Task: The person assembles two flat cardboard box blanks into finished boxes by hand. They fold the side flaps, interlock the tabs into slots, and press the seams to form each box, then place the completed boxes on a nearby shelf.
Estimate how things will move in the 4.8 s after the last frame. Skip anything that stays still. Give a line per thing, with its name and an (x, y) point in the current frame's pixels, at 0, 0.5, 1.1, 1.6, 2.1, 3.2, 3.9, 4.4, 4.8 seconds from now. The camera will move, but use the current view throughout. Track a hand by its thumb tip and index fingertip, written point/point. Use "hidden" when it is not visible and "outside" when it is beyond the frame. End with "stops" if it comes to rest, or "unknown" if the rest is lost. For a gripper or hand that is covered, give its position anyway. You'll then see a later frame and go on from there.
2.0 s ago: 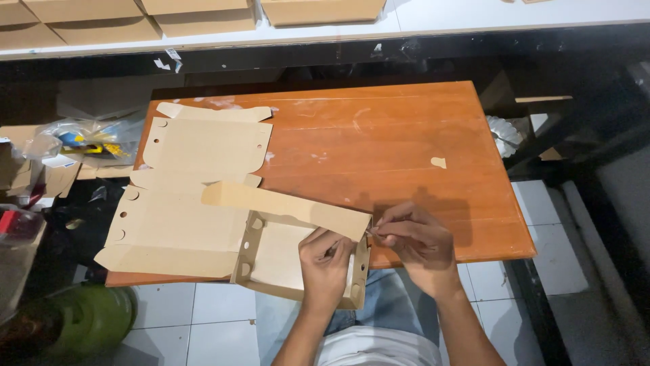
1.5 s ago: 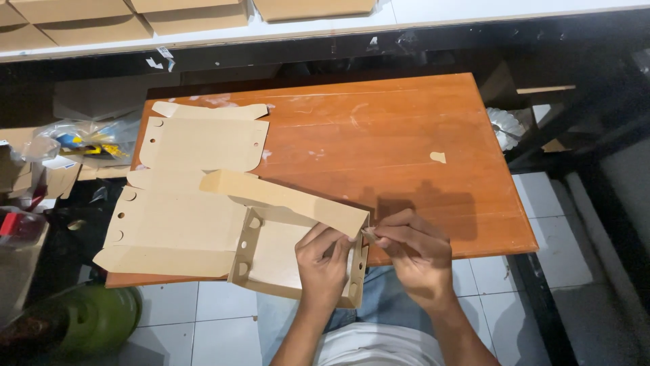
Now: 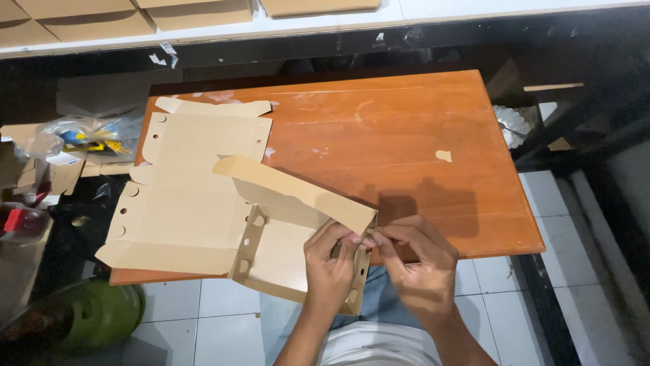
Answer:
brown cardboard box with lid: (300, 237) (297, 239) (309, 236) (330, 225) (340, 220) (353, 223) (359, 227) (368, 226) (342, 239)
left hand: (359, 231)/(366, 240) (358, 233)/(361, 250) (349, 255)/(362, 238) (254, 204)/(253, 188) (257, 223)/(271, 223) (301, 258)/(297, 256) (307, 264)/(298, 276) (324, 258)/(300, 257) (261, 229)/(257, 223)
right hand: (380, 232)/(379, 235) (373, 243)/(382, 240) (386, 220)/(414, 189) (396, 178)/(403, 156) (303, 217)/(338, 203) (331, 235)/(337, 246) (321, 243)/(331, 249) (341, 254)/(348, 242) (346, 272)/(342, 261)

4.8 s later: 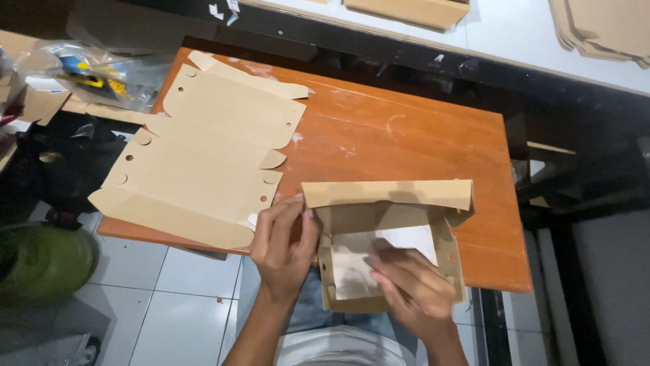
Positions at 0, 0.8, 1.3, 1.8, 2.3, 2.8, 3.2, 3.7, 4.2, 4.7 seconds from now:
brown cardboard box with lid: (386, 239) (398, 236) (382, 236) (385, 232) (384, 232) (388, 227) (397, 230) (397, 202) (396, 196) (384, 196)
left hand: (303, 210)/(302, 203) (338, 211)/(337, 219) (335, 286)/(344, 243) (328, 246)/(327, 192) (330, 208)/(335, 180) (323, 266)/(336, 201) (344, 270)/(341, 208) (338, 215)/(343, 212) (370, 256)/(348, 196) (351, 226)/(333, 188)
right hand: (373, 273)/(372, 261) (441, 224)/(448, 196) (425, 255)/(431, 208) (422, 251)/(429, 216) (437, 242)/(429, 227) (439, 260)/(427, 241) (474, 227)/(432, 241) (441, 214)/(432, 198) (432, 205)/(428, 197) (427, 214)/(456, 170)

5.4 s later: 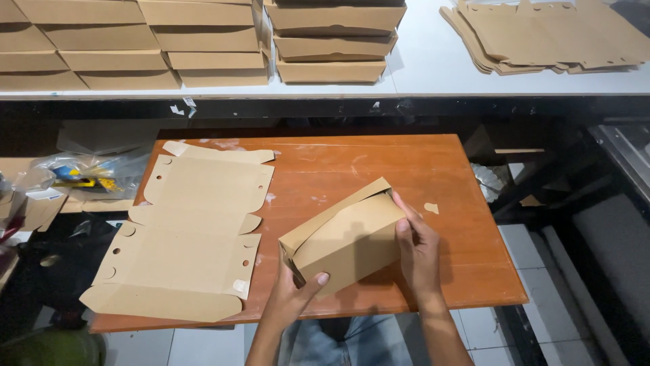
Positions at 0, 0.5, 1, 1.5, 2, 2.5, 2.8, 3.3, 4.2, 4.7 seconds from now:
brown cardboard box with lid: (345, 239) (351, 246) (353, 250) (355, 255) (344, 254) (353, 258) (339, 249) (350, 244) (341, 233) (414, 162)
left hand: (325, 273)/(307, 238) (324, 277)/(305, 245) (323, 273)/(306, 239) (321, 275)/(312, 230) (295, 251)/(288, 224) (319, 261)/(300, 223) (311, 268)/(281, 227) (313, 271)/(292, 229) (295, 255)/(271, 225) (287, 269)/(279, 230)
right hand: (399, 219)/(394, 196) (401, 241)/(388, 228) (405, 249)/(388, 242) (404, 241)/(400, 198) (390, 269)/(411, 189) (393, 249)/(400, 203) (382, 267)/(393, 217) (401, 255)/(410, 229) (390, 243)/(396, 213) (477, 210)/(485, 157)

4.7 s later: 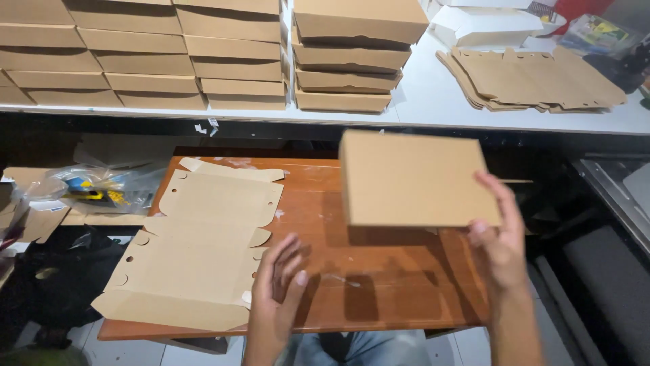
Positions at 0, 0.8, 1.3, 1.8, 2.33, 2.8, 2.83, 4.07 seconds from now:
brown cardboard box with lid: (416, 180) outside outside (356, 29) hidden hidden hidden hidden
flat die-cut cardboard box blank: (203, 236) (203, 236) (203, 237) (275, 256) (329, 244) (328, 239) (328, 239) (348, 251)
left hand: (300, 272)/(292, 238) (229, 327)/(218, 293) (229, 325)/(226, 300) (320, 302)/(315, 302) (308, 297)/(306, 293) (312, 285)/(311, 270) (311, 286)/(312, 269) unknown
right hand: (473, 223)/(478, 178) outside outside (316, 325)/(300, 301) (382, 299)/(376, 276) (319, 337)/(319, 301) (320, 336)/(320, 300) (376, 334)/(386, 306)

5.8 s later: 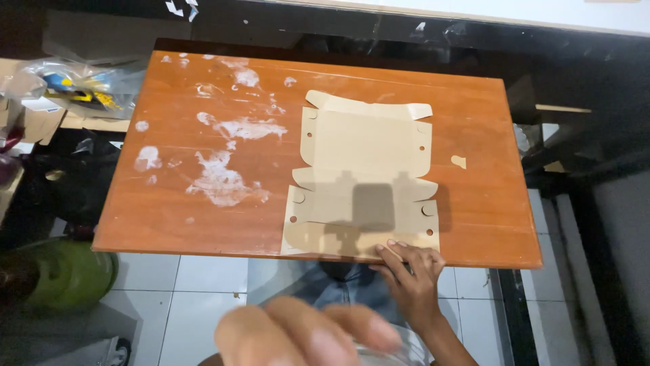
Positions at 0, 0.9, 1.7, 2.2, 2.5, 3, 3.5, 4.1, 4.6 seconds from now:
flat die-cut cardboard box blank: (365, 184) (346, 174) (340, 181) (343, 184) (340, 182) (339, 184) (344, 193) (349, 205) (350, 200)
left hand: outside (307, 211)/(274, 161) (315, 206)/(306, 171) (319, 210)/(306, 175) (334, 222)/(308, 178) (333, 222)/(307, 178) (317, 225)/(330, 185) (318, 301)/(341, 291) (349, 206)/(355, 163)
right hand: (374, 263)/(378, 251) (366, 173)/(367, 164) (378, 200)/(392, 166) (346, 210)/(350, 172) (374, 206)/(388, 176) (372, 210)/(380, 175) (439, 174)/(436, 147) (351, 149)/(353, 112) (347, 141)/(345, 120)

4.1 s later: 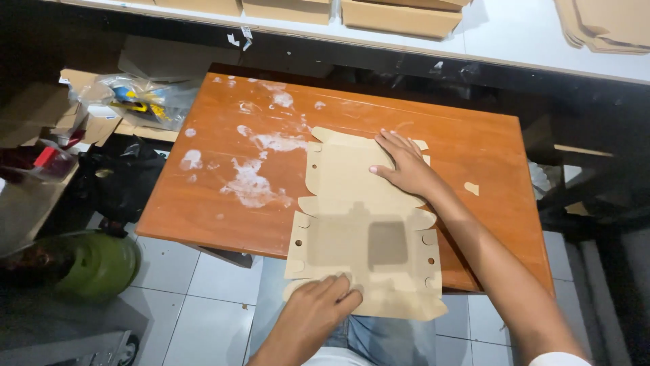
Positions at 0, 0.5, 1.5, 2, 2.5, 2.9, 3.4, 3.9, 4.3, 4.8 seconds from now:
flat die-cut cardboard box blank: (366, 219) (366, 217) (376, 221) (379, 224) (377, 193) (366, 214) (367, 210) (364, 213) (364, 212) (371, 214)
left hand: (329, 305)/(352, 297) (366, 218)/(374, 180) (352, 152)/(360, 126) (349, 149)/(346, 155) (355, 146)/(330, 74) (354, 169)/(368, 169) (374, 209)/(384, 175) (367, 206)/(374, 166) (352, 204)/(353, 167) (355, 203)/(353, 167)
right hand: (371, 169)/(375, 137) (367, 163)/(367, 144) (388, 149)/(387, 151) (396, 158)/(395, 149) (415, 138)/(415, 131) (399, 224)/(402, 218) (386, 227)/(392, 228) (376, 203)/(385, 172) (374, 205)/(386, 172) (398, 220)/(403, 189)

